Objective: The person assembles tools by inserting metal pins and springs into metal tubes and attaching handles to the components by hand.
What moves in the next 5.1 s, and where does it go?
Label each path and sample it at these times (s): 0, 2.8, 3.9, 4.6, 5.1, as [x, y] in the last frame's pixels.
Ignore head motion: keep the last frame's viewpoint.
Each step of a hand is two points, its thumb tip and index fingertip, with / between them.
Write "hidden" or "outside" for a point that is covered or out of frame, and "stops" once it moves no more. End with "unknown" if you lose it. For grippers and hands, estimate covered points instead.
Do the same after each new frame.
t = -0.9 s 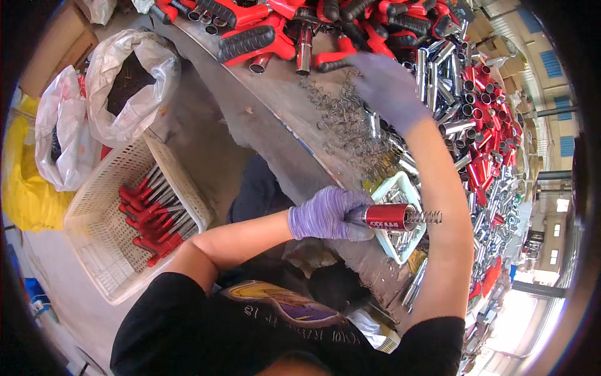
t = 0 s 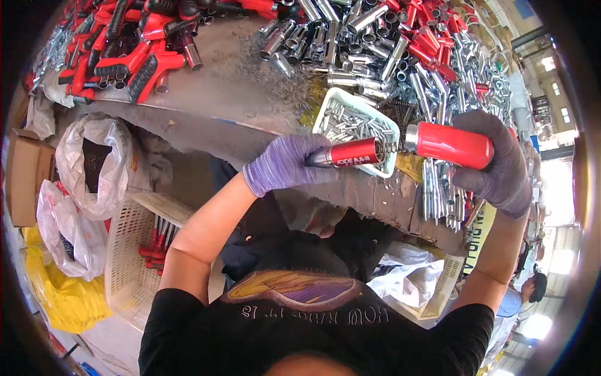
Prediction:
metal tube with red sleeve: [344, 154] [352, 182] [358, 137] [369, 187] [364, 192]
red pistol-grip handle: [451, 146] [409, 229] [366, 220] [317, 224] [322, 230]
left hand: [333, 179]/[331, 148] [329, 183]/[339, 165] [366, 134]/[361, 124] [371, 211]/[368, 189] [375, 218]/[371, 197]
right hand: [457, 183]/[465, 115] [409, 227]/[406, 212] [400, 230]/[400, 202] [423, 180]/[423, 157] [400, 192]/[395, 169]

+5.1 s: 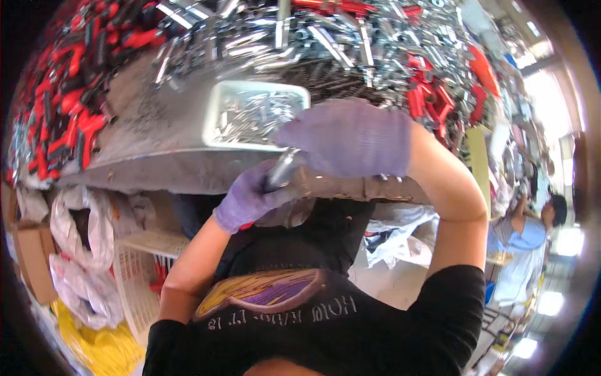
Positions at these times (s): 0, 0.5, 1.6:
metal tube with red sleeve: [281, 172] [262, 171] [296, 165]
red pistol-grip handle: [246, 226] [265, 214] [239, 224]
left hand: [298, 198]/[296, 174] [278, 191]/[273, 184] [295, 187]/[300, 169]
right hand: [305, 162]/[290, 137] [458, 85]/[461, 83] [321, 157]/[304, 133]

